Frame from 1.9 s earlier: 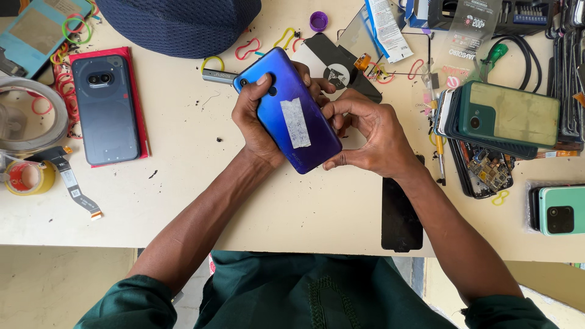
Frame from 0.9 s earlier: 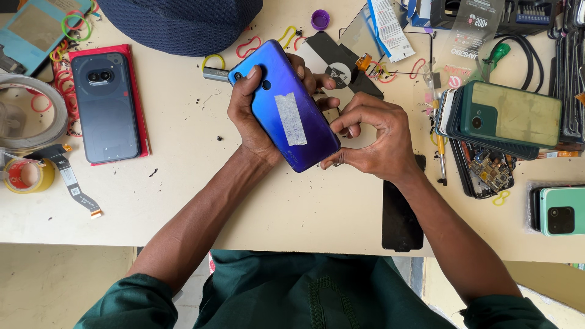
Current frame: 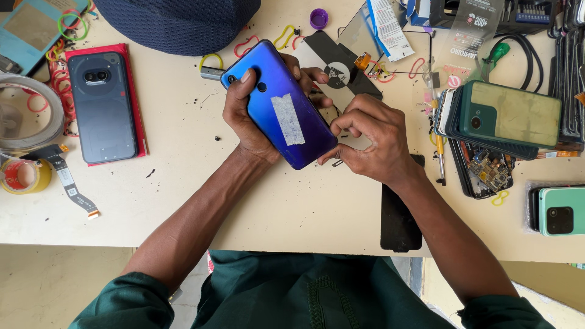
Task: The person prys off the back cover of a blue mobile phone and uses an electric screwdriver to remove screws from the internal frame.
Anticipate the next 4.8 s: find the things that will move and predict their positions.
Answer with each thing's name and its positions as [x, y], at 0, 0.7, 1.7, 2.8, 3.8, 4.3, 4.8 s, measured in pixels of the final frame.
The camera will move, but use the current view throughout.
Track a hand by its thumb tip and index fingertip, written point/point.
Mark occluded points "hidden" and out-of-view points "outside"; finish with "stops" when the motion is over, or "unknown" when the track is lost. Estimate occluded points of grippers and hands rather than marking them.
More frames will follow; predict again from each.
blue phone back cover: [279, 104] [279, 103] [304, 116] [314, 110] [317, 110] [319, 110] [312, 111]
blue phone body: [281, 105] [281, 103] [307, 116] [332, 113] [332, 115] [336, 113] [329, 113]
left hand: [246, 77]/[296, 79] [238, 67]/[285, 72] [247, 66]/[317, 92] [341, 114]/[298, 48] [335, 117]/[310, 38] [338, 120]/[311, 37] [322, 127]/[303, 37]
right hand: [315, 156]/[337, 135] [315, 155]/[366, 153] [335, 119]/[332, 108] [336, 131]/[342, 100] [333, 130]/[343, 104] [337, 129]/[347, 104] [332, 128]/[340, 99]

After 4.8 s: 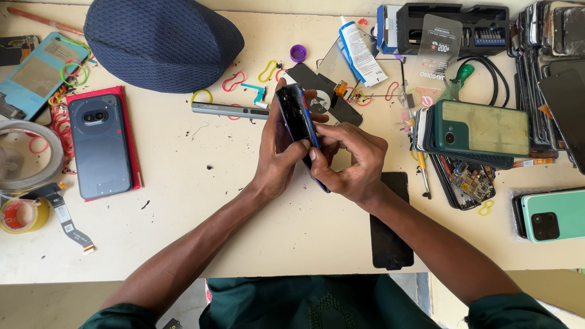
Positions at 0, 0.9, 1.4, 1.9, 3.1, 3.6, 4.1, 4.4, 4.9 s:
blue phone body: [310, 136] [312, 131] [316, 129] [319, 126] [330, 118] [342, 133] [339, 133] [342, 136] [344, 139]
left hand: [304, 149]/[282, 73] [299, 153]/[289, 75] [298, 156]/[292, 73] [296, 154]/[294, 71] [274, 140]/[285, 73] [299, 110]/[304, 109] [309, 118]/[308, 117] [312, 130]/[303, 129] [311, 132]/[304, 116]
right hand: [313, 149]/[318, 124] [320, 151]/[314, 119] [323, 145]/[320, 121] [330, 140]/[323, 116] [340, 121]/[337, 111] [336, 119]/[334, 108] [328, 118]/[329, 107] [325, 123]/[329, 110] [331, 123]/[331, 111]

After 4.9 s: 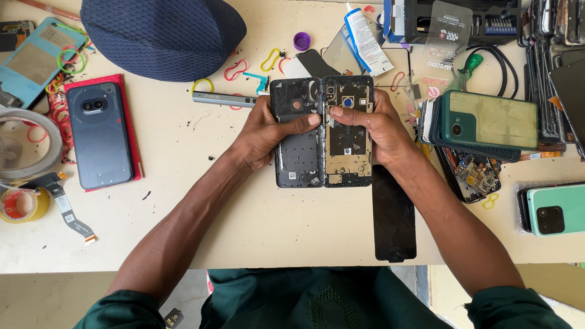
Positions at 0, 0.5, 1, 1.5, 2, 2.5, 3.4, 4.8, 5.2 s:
blue phone back cover: [297, 133] [298, 138] [296, 132] [296, 130] [295, 129] [293, 130] [277, 124] [282, 146] [284, 173]
blue phone body: [348, 131] [354, 135] [352, 130] [352, 129] [353, 128] [354, 130] [376, 119] [345, 165] [345, 165]
left hand: [315, 123]/[308, 107] [316, 130]/[310, 107] [315, 123]/[312, 104] [313, 119]/[302, 100] [314, 118]/[311, 103] [311, 119]/[310, 102] [294, 109]/[295, 96] [281, 113]/[322, 101] [289, 143]/[331, 155]
right hand: [335, 114]/[335, 102] [338, 120]/[336, 103] [339, 111]/[339, 99] [341, 109]/[340, 96] [342, 108]/[339, 96] [343, 110]/[339, 97] [361, 97]/[348, 83] [308, 143]/[305, 124] [300, 142]/[288, 106]

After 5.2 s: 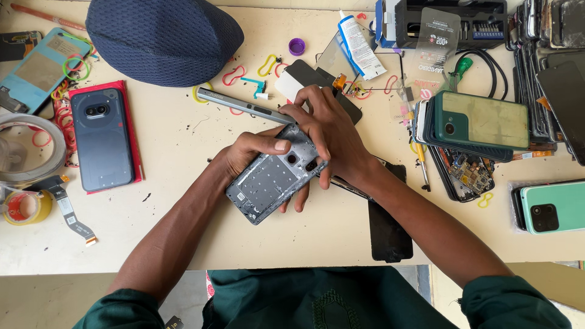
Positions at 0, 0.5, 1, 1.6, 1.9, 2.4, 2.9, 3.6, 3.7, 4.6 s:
blue phone back cover: [277, 174] [279, 170] [278, 162] [271, 143] [278, 141] [285, 146] [284, 145] [282, 139] [282, 139] [287, 145]
gray electric screwdriver: [249, 108] [258, 114] [260, 104] [348, 46] [378, 76] [373, 75] [370, 81] [376, 79] [377, 79] [386, 82]
yellow rubber band: [203, 93] [204, 126] stops
left hand: [281, 143]/[323, 155] [281, 135]/[325, 145] [275, 119]/[324, 128] [261, 95]/[297, 88] [273, 125]/[295, 86] [289, 120]/[307, 87] [289, 118]/[304, 88] [287, 106]/[296, 82] [288, 106]/[295, 80] [298, 117]/[309, 93]
right hand: [295, 145]/[282, 110] [291, 120]/[289, 106] [306, 118]/[295, 104] [319, 110]/[333, 84] [333, 113]/[347, 82] [355, 96]/[345, 69] [340, 102]/[350, 80] [365, 88]/[358, 73] [367, 86]/[359, 74] [364, 88]/[370, 77]

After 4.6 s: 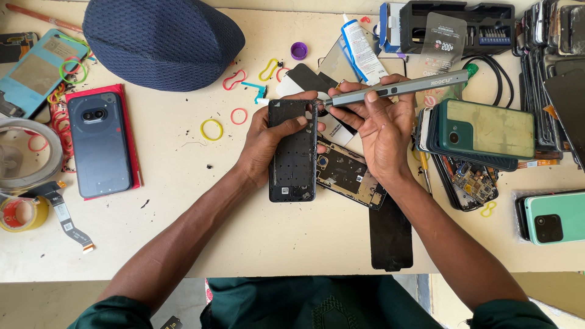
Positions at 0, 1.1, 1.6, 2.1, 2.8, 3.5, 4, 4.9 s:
left hand: [304, 122]/[315, 97] [307, 115]/[311, 99] [306, 119]/[301, 106] [311, 125]/[304, 105] [307, 123]/[303, 107] stops
right hand: [372, 93]/[378, 82] [362, 99]/[376, 85] [363, 98]/[378, 84] [358, 100]/[373, 85] [354, 105]/[373, 88] [354, 105]/[374, 88] [354, 105]/[373, 88] [354, 104]/[371, 94]

